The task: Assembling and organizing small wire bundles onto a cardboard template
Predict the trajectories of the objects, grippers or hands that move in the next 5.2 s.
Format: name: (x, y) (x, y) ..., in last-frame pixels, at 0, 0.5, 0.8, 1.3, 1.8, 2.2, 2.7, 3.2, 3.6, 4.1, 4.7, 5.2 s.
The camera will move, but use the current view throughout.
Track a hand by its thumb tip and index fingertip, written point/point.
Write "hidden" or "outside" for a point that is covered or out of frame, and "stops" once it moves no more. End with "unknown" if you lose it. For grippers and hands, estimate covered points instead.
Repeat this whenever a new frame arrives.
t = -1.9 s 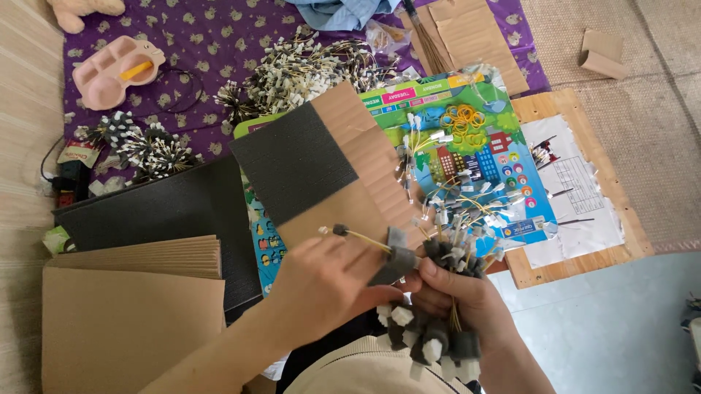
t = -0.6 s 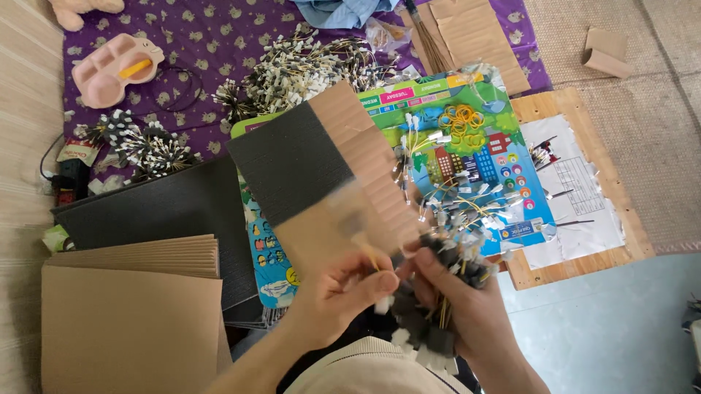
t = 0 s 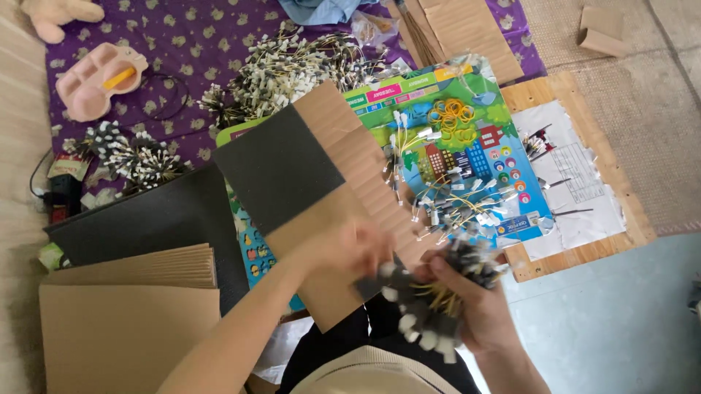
bundle of foam-wrapped yellow wires: (440, 293) (468, 292) (462, 269) (468, 229) (457, 225) (450, 259) (418, 246) (414, 244) (415, 264) (407, 290) (405, 305) (402, 298)
yellow wire with white connectors: hidden (402, 160) (402, 165) (391, 178) (373, 193) (365, 243) (382, 237) (364, 231) (345, 236) (320, 235) (328, 245) (336, 233)
black foam strip: (370, 283) (370, 283) (370, 283) (370, 283) (370, 283) (370, 283) (384, 272) (295, 300) (341, 286) (348, 303) (341, 311) (343, 296)
left hand: (379, 241)/(387, 259) (401, 160)/(398, 162) (401, 164)/(396, 159) (403, 187)/(401, 180) (385, 204)/(379, 200) (375, 221)/(372, 212) (386, 278)/(390, 266) (286, 314)/(287, 302) (340, 270)/(340, 236) (357, 274)/(351, 264) (358, 277)/(349, 274) (351, 285)/(331, 268)
right hand: (435, 266)/(426, 259) (463, 257)/(459, 252) (452, 230)/(443, 220) (458, 201)/(461, 186) (431, 205)/(438, 218) (429, 233)/(422, 240) (395, 224)/(403, 248) (388, 228)/(382, 243) (384, 250)/(369, 238) (372, 270)/(373, 275) (367, 284)/(369, 294) (371, 273)/(385, 268)

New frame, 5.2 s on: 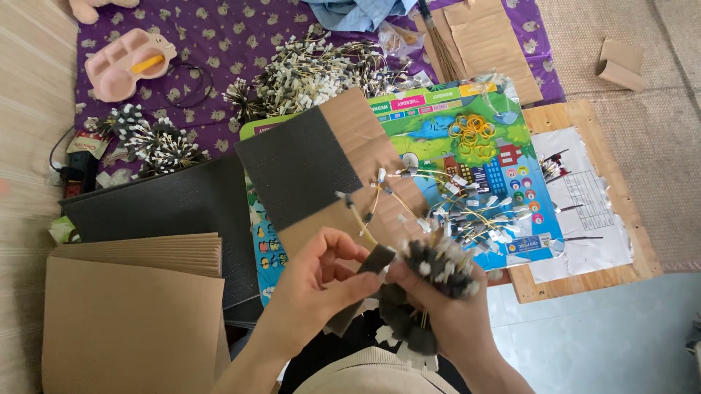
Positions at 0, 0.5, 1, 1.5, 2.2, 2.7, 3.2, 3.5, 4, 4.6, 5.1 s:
bundle of foam-wrapped yellow wires: (423, 298) (432, 304) (436, 326) (436, 312) (445, 312) (441, 314) (436, 307) (433, 293) (455, 282) (455, 233) (439, 237)
yellow wire with white connectors: (364, 228) (344, 242) (342, 323) (381, 293) (361, 222) (341, 262) (322, 287) (403, 273) hidden hidden hidden
yellow wire with white connectors: (375, 201) (375, 201) (375, 201) (375, 201) (375, 201) (375, 201) (375, 201) (375, 201) (376, 195) (356, 187) (355, 215)
yellow wire with white connectors: (401, 201) (401, 201) (401, 201) (401, 201) (401, 201) (401, 201) (401, 201) (401, 201) (401, 201) (383, 175) (382, 182)
black foam strip: (359, 291) (365, 264) (367, 286) (382, 296) (406, 258) (389, 268) (383, 286) hidden hidden hidden hidden
left hand: (377, 278)/(357, 260) (356, 270)/(371, 265) (341, 240)/(357, 243) (389, 306)/(404, 281) (383, 283)/(402, 257) (392, 299)/(397, 243) (393, 292)/(384, 279) (406, 296)/(369, 323) (381, 213)/(369, 212) (354, 192)/(350, 196) (338, 217)/(337, 217)
right hand: (394, 270)/(407, 266) (417, 266)/(409, 258) (402, 312)/(399, 298) (404, 267)/(419, 276) (430, 269)/(423, 283) (414, 272)/(413, 271) (405, 271)/(410, 285) (411, 261)/(401, 254) (442, 251)/(433, 229) (433, 207)/(428, 205) (411, 218)/(413, 223)

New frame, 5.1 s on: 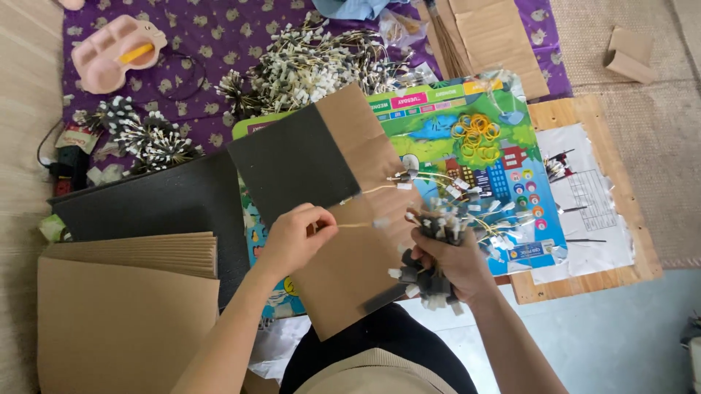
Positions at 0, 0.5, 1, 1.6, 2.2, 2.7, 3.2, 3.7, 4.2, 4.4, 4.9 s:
bundle of foam-wrapped yellow wires: (438, 252) (441, 276) (418, 262) (418, 259) (425, 288) (428, 297) (417, 305) (420, 293) (428, 325) (427, 323) (436, 316)
yellow wire with white connectors: (350, 225) (379, 268) (369, 235) (364, 240) (360, 248) (342, 227) (352, 239) (338, 221) (312, 327) (306, 319) (333, 235)
black foam strip: (383, 298) (383, 298) (363, 306) (327, 321) (355, 293) (362, 299) (346, 309) (352, 261) (355, 285) (362, 288) (377, 282)
left hand: (333, 228)/(331, 229) (362, 264)/(365, 260) (404, 308)/(405, 290) (315, 317)/(320, 328) (372, 265)/(360, 241) (379, 263)/(367, 256) (377, 264)/(352, 269) (349, 273)/(355, 272) (348, 263)/(357, 240) (371, 286)/(365, 269) (384, 321)/(380, 314)
right hand: (408, 232)/(411, 236) (413, 263)/(417, 263) (395, 249)/(386, 254) (391, 251)/(400, 249) (398, 261)/(395, 253) (398, 269)/(401, 266) (394, 285)/(395, 268) (399, 264)/(397, 259) (391, 313)/(393, 305) (385, 305)/(395, 296) (407, 278)/(405, 282)

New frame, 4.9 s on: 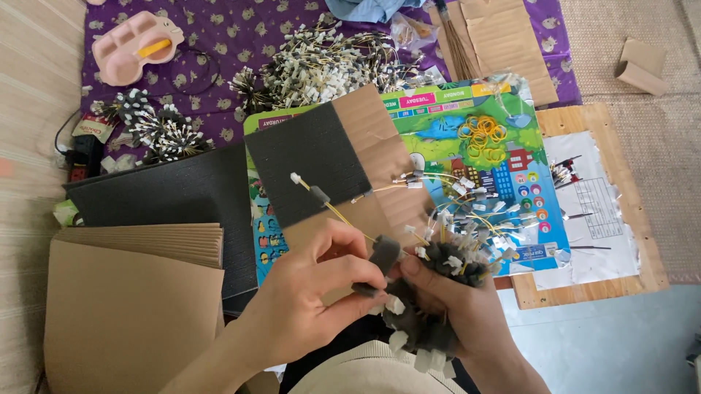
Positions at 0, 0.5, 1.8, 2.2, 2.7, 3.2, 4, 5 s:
bundle of foam-wrapped yellow wires: (436, 301) (440, 305) (412, 294) (394, 295) (368, 252) (368, 245) (490, 251) (487, 240)
yellow wire with white connectors: (340, 216) (341, 224) (369, 284) hidden hidden hidden hidden hidden
yellow rubber band: hidden hidden hidden hidden hidden hidden (485, 133) (471, 144)
left hand: (385, 296)/(381, 289) (375, 284)/(385, 256) (386, 332)/(361, 338) (382, 296)/(371, 233) (363, 200)/(373, 205) (369, 184)/(379, 191) (473, 148)/(475, 149) (478, 141)/(463, 157)
right hand: (409, 263)/(407, 268) (415, 276)/(416, 265) (386, 269)/(377, 253) (368, 284)/(387, 207) (364, 273)/(444, 174) (351, 269)/(347, 260) (494, 245)/(475, 236) (498, 240)/(472, 226)

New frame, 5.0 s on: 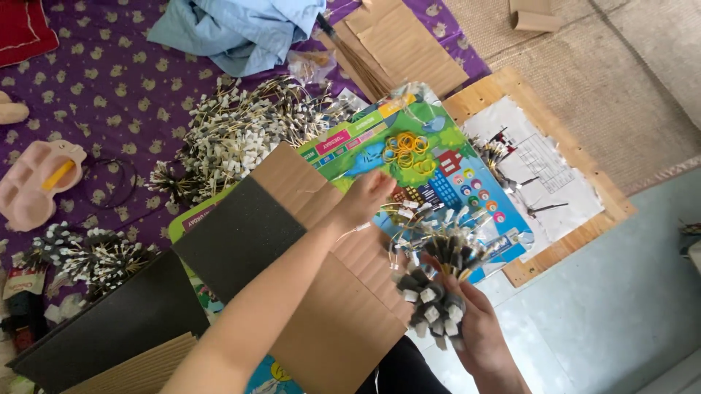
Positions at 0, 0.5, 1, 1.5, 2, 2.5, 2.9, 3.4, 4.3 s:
bundle of foam-wrapped yellow wires: (440, 279) (397, 314) (366, 358) (364, 361) outside outside outside outside (341, 303)
yellow rubber band: (390, 182) (352, 311) (303, 382) outside outside outside (313, 383) (326, 348) (345, 297)
left hand: (394, 178)/(389, 195) (347, 309)/(327, 306) (298, 378)/(275, 378) outside (323, 392)/(326, 388) outside outside outside (241, 326)/(240, 282)
right hand: (449, 278)/(422, 267) (406, 313)/(392, 323) (376, 361)/(375, 378) (376, 364)/(358, 374) outside outside (343, 369)/(332, 367) (315, 380)/(305, 350) (344, 312)/(335, 321)

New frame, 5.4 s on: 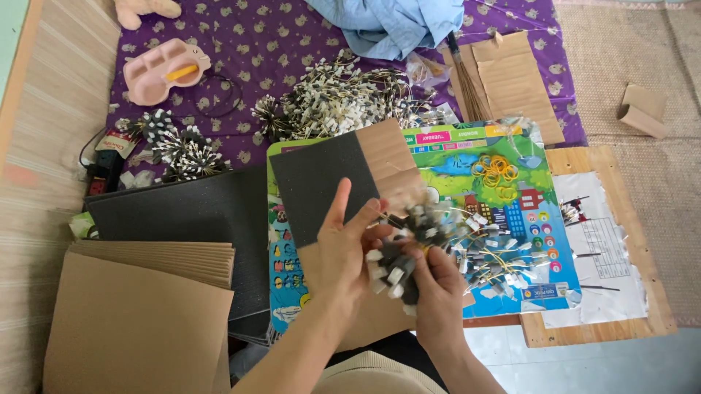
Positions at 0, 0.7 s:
bundle of foam-wrapped yellow wires: (414, 246) (620, 269)
left hand: (377, 203)/(345, 182) (350, 238)/(352, 230)
right hand: (414, 251)/(411, 263) (611, 264)/(611, 268)

